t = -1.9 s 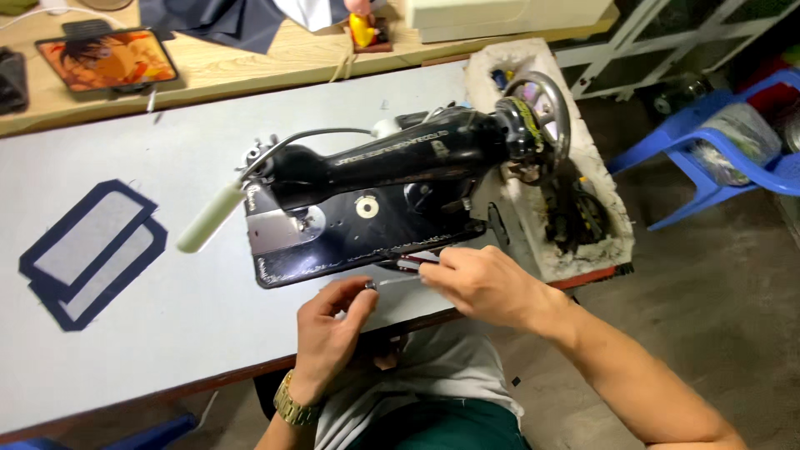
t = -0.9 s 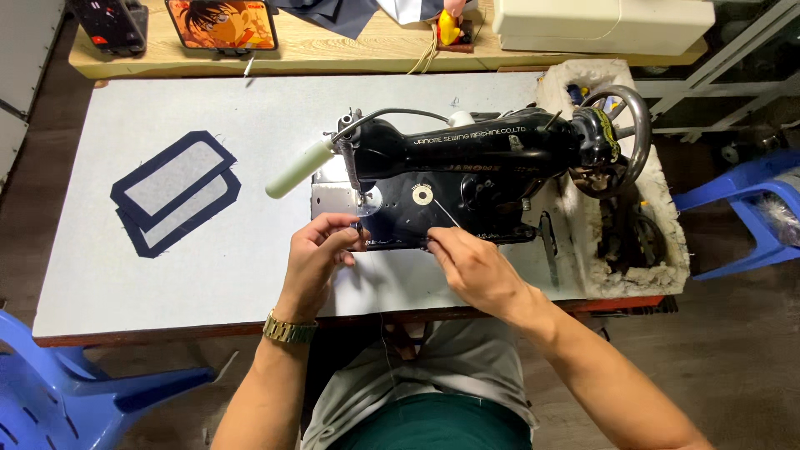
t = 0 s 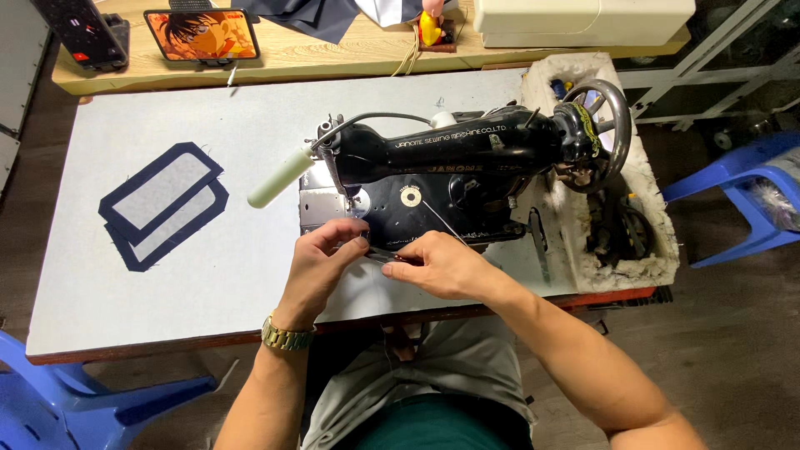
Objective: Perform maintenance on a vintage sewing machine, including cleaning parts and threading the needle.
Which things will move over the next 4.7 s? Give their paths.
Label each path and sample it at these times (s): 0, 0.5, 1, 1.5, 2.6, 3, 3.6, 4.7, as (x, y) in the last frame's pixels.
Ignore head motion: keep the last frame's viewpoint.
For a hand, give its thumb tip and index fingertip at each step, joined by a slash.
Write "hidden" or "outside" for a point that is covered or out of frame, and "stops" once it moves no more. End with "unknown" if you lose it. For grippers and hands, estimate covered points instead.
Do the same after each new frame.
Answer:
red thread snips: (382, 256) (400, 257) (417, 258) stops
metal bobbin with dark thread: (364, 235) (504, 197) (669, 153) hidden hidden hidden hidden hidden
small metal bobbin: hidden hidden hidden hidden hidden hidden (574, 237) (683, 239)
left hand: (370, 241)/(368, 228) (382, 240)/(380, 233) (507, 256)/(515, 261) (518, 251)/(521, 258) (571, 247)/(576, 249) (622, 237)/(621, 227) (573, 240)/(568, 234) (658, 240)/(664, 240)
right hand: (388, 268)/(416, 283) (397, 265)/(406, 235) (664, 166)/(676, 143) (593, 142)/(594, 148) (629, 201)/(632, 190) (657, 226)/(648, 218) (609, 238)/(599, 240) (698, 243)/(703, 237)

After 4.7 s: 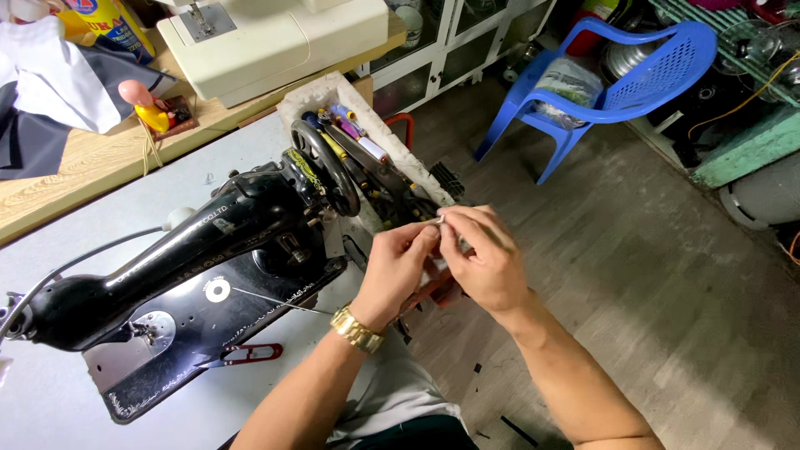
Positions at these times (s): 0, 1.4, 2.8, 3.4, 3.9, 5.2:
thin metal rod: (282, 302) (210, 360) (244, 274) (275, 239) (242, 291) (269, 301)
small metal bobbin: (440, 220) (190, 363) (260, 277) (285, 242) (253, 294) (284, 304)
left hand: (428, 226)/(438, 220) (192, 369)/(192, 345) (146, 376)/(144, 362) (167, 364)/(178, 357) (164, 380)/(130, 362) (259, 343)/(268, 340)
right hand: (443, 223)/(441, 218) (231, 363)/(229, 356) (276, 301)/(267, 299) (289, 274)/(285, 261) (264, 322)/(264, 313) (289, 307)/(289, 321)

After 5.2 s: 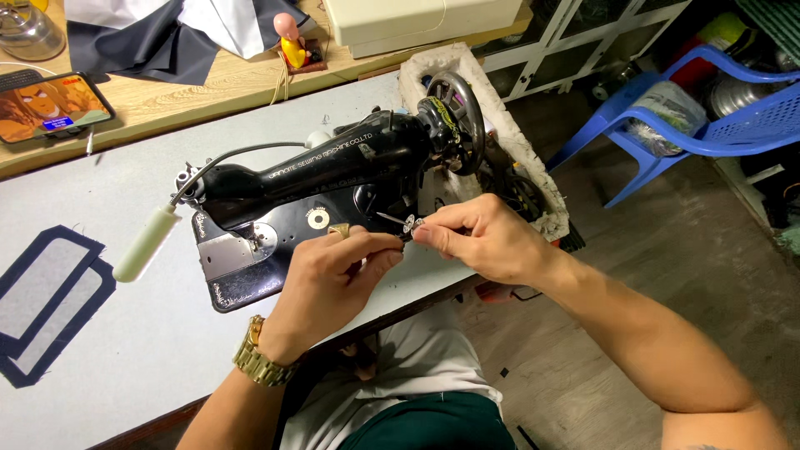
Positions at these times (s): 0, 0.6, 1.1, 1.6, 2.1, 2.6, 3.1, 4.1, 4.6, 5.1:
thin metal rod: (399, 221) (419, 284) (444, 231) (465, 184) stops
small metal bobbin: (412, 226) (431, 283) (447, 230) (461, 183) stops
left hand: (396, 251)/(406, 249) (413, 247)/(415, 255) (466, 259)/(465, 274) (442, 238)/(453, 245) (450, 232)/(459, 240) (443, 230)/(452, 237) (440, 226)/(451, 232) (439, 225)/(451, 230) (441, 227)/(452, 231) (445, 228)/(456, 232)
right hand: (419, 229)/(411, 244) (438, 289)/(448, 284) (471, 218)/(467, 224) (469, 187)/(458, 183) (464, 192)/(454, 187) (465, 190)/(453, 187) (470, 189)/(459, 187) stops

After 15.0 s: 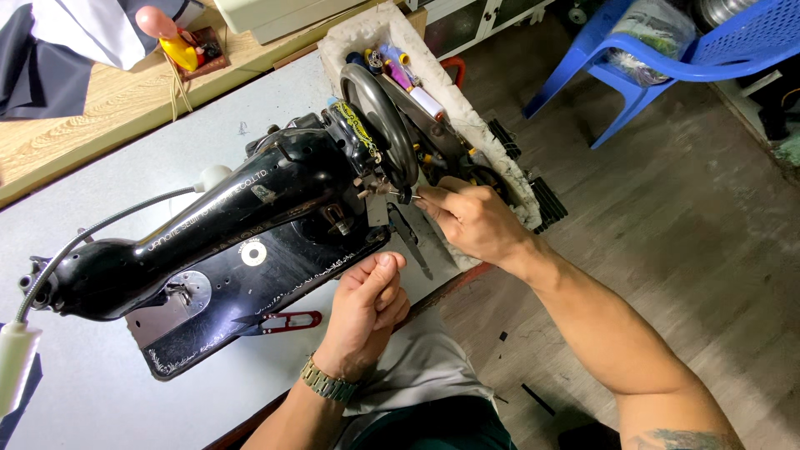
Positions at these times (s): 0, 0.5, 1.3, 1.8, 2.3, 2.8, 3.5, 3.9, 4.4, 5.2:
red thread snips: (280, 323) (280, 323) (280, 323) (280, 323) (280, 323) (262, 323) (241, 323) (256, 319) (282, 312) (282, 312)
thin metal rod: (412, 196) (415, 195) (403, 229) (375, 279) (316, 267) (314, 261) stops
small metal bobbin: (405, 195) (407, 195) (426, 229) (390, 277) (330, 273) hidden hidden hidden hidden hidden
left hand: (392, 258)/(404, 261) (393, 260)/(407, 262) (357, 269)/(363, 249) (372, 286)/(371, 247) (216, 327)/(216, 311) (170, 338)/(170, 316) (171, 329)/(174, 309) (303, 315)/(311, 307) (367, 277)/(383, 281) (388, 273)/(402, 279)
right hand: (420, 201)/(410, 196) (419, 197)/(409, 194) (455, 224)/(431, 220) (427, 262)/(395, 260) (327, 281)/(316, 271) (254, 317)/(251, 306) (270, 321)/(264, 294) (316, 328)/(313, 328) (375, 61)/(374, 54) (416, 86)/(417, 90)

